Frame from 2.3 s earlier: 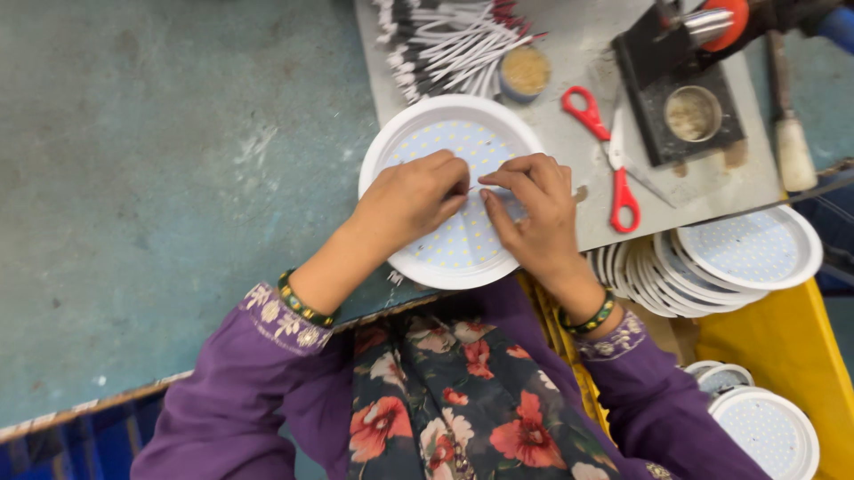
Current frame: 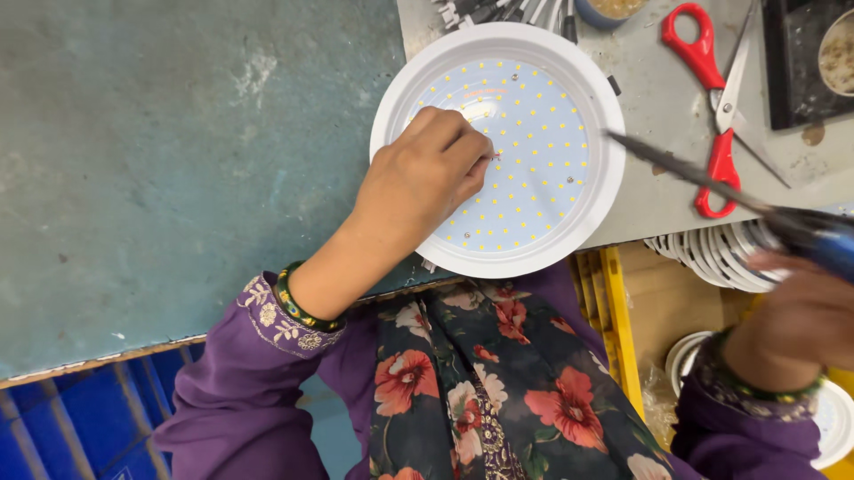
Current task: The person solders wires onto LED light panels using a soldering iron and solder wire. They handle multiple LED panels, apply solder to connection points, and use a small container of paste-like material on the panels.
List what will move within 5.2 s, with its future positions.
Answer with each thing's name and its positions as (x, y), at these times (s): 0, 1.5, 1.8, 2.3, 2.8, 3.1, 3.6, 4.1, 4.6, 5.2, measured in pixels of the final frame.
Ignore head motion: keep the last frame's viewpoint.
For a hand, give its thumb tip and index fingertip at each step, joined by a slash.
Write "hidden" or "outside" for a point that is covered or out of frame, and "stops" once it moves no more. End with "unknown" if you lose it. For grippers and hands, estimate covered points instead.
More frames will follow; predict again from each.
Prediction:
blue-handled soldering iron: hidden (638, 192) (625, 197) (632, 192) (631, 190) (623, 196) (628, 204) (625, 204) (631, 204) (830, 199)
left hand: (483, 165)/(482, 154) (469, 168)/(477, 154) (469, 170)/(475, 155) (468, 169)/(475, 154) (469, 169)/(478, 153) (465, 163)/(477, 151) (463, 162)/(471, 153) (465, 163)/(472, 151) (465, 163)/(471, 152) (501, 168)/(501, 131)

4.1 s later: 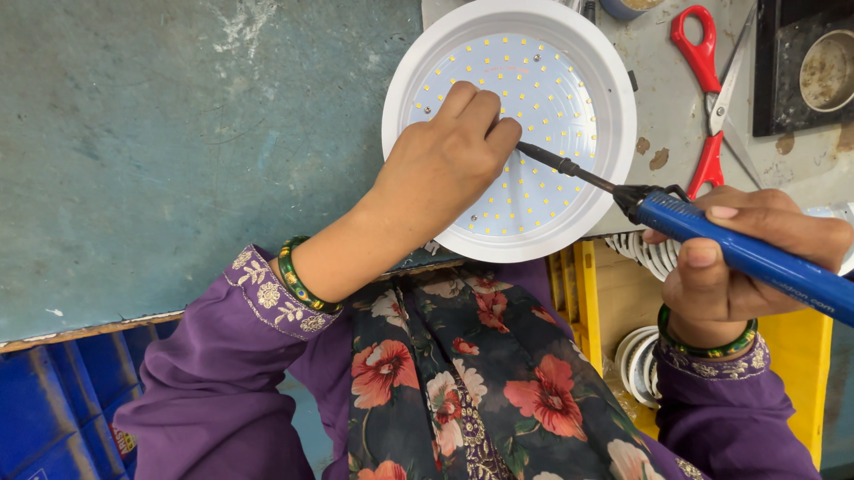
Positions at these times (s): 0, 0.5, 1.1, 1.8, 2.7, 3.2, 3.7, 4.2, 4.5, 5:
round white LED light panel: (510, 131) (510, 131) (510, 131) (510, 131) (510, 131) (510, 131) (510, 131) (406, 95) (456, 56) (524, 141)
blue-handled soldering iron: (657, 209) (662, 209) (838, 224) outside outside outside (825, 144) (835, 177) outside (842, 193)
left hand: (486, 146)/(497, 135) (486, 146)/(495, 135) (535, 157)/(543, 117) (365, 195)/(402, 183) (379, 239)/(397, 182) (409, 155)/(404, 137) (370, 133)/(371, 107) (337, 4)/outside (367, 139)/(345, 88) (535, 225)/(532, 190)
right hand: (692, 238)/(746, 211) (698, 239)/(747, 216) outside outside outside/(846, 194) outside/(821, 195) outside/(800, 184) outside outside outside

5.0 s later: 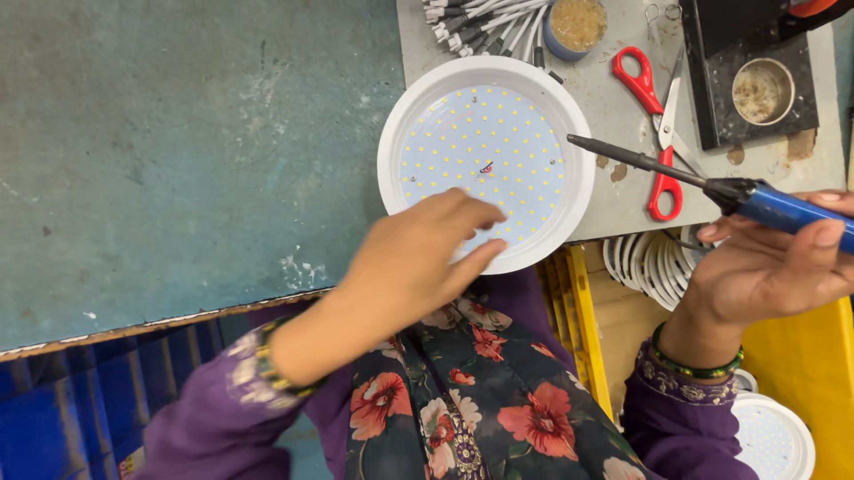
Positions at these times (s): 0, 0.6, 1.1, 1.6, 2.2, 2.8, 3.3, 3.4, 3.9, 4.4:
round white LED light panel: (486, 165) (486, 165) (486, 165) (486, 165) (486, 165) (486, 165) (467, 177) (465, 180) (455, 191) (455, 191)
blue-handled soldering iron: (751, 200) (637, 217) (619, 210) (611, 208) (605, 208) (726, 220) (746, 217) (748, 214) (760, 205) (753, 221)
left hand: (488, 235)/(484, 208) (476, 184)/(468, 175) (474, 188)/(469, 179) (472, 192)/(465, 184) (472, 191)/(465, 186) (466, 187)/(468, 181) (469, 300)/(474, 255) (444, 296)/(463, 266) (445, 221)/(446, 185) (460, 211)/(466, 177)
right hand: (834, 237)/(814, 206) (685, 243)/(718, 211) (667, 228)/(686, 201) (651, 227)/(677, 203) (642, 226)/(673, 200) (814, 252)/(762, 250) (830, 257)/(760, 239) (830, 255)/(760, 236) (846, 245)/(798, 213) (848, 241)/(843, 221)

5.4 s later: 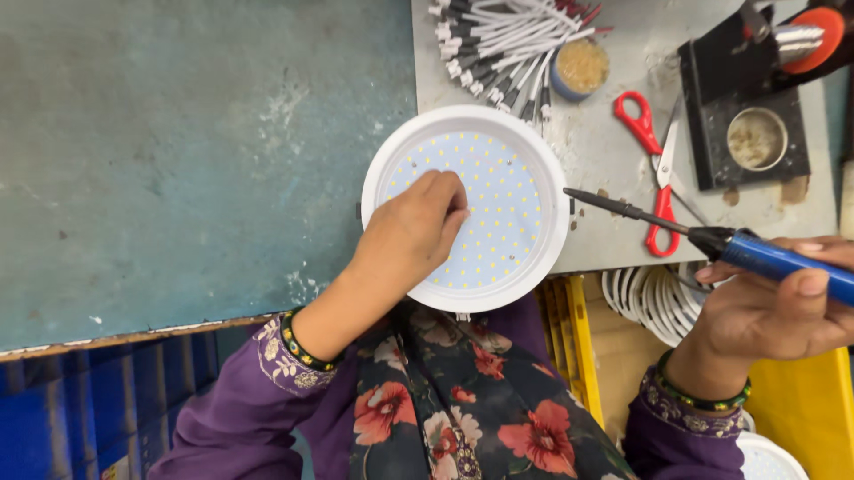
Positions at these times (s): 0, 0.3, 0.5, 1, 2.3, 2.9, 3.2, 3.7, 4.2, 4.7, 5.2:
blue-handled soldering iron: (734, 248) (728, 249) (728, 249) (722, 258) (606, 274) (590, 272) (588, 273) (586, 277) (570, 283) (552, 291) (582, 285)
left hand: (465, 217)/(456, 202) (460, 209)/(450, 194) (467, 210)/(460, 201) (453, 220)/(452, 211) (447, 235)/(444, 223) stops
right hand: (816, 275)/(800, 250) (813, 279)/(788, 255) (813, 273)/(789, 248) (803, 288)/(761, 274) (657, 290)/(683, 270) (632, 296)/(668, 271) (624, 298)/(657, 273) (616, 303)/(655, 274) (595, 319)/(647, 287) (570, 329)/(611, 295) (613, 325)/(654, 293)

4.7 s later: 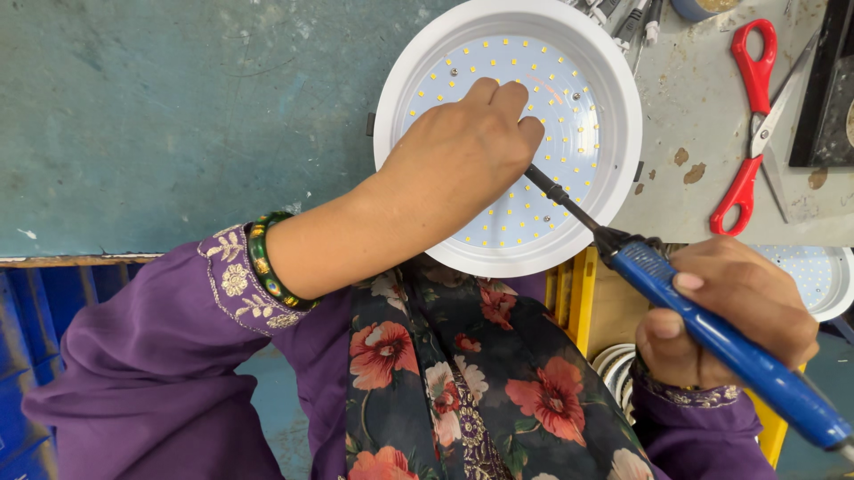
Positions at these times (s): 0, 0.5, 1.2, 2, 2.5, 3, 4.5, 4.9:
round white LED light panel: (507, 137) (507, 137) (493, 142) (437, 158) (396, 119) (487, 149) stops
blue-handled soldering iron: (632, 259) (664, 255) (796, 262) (788, 254) (850, 251) outside (810, 237) (802, 245)
left hand: (495, 151)/(494, 144) (494, 152)/(495, 144) (401, 244)/(441, 243) (417, 246)/(390, 198) (327, 244)/(368, 237) (358, 223)/(389, 212) (491, 147)/(482, 136) (490, 144)/(489, 130)
right hand: (656, 313)/(709, 276) (706, 314)/(751, 279) outside/(848, 275) outside/(796, 284) outside outside/(832, 252) outside/(830, 250) outside/(820, 274)

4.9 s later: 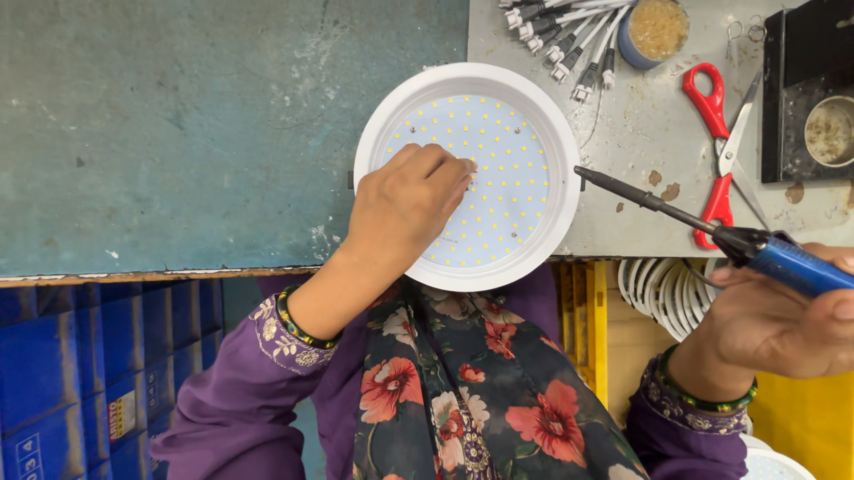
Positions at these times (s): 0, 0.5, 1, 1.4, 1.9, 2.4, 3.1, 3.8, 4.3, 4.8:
blue-handled soldering iron: (763, 252) (703, 256) (672, 260) (630, 267) (607, 265) (600, 265) (601, 280) (595, 276) (594, 272) (587, 270)
left hand: (466, 183)/(463, 172) (460, 195)/(469, 186) (457, 203)/(463, 191) (450, 203)/(459, 189) (452, 199)/(455, 189) (454, 200)/(453, 191) (454, 202)/(456, 191) (467, 195)/(458, 184) (465, 195)/(455, 191) (464, 194)/(452, 191)
right hand: outside/(790, 279) (783, 289)/(787, 256) (745, 295)/(764, 268) (680, 302)/(709, 275) (642, 307)/(676, 279) (631, 299)/(674, 273) (624, 329)/(686, 299) (623, 321)/(679, 290) (619, 317)/(672, 284) (611, 315)/(662, 281)

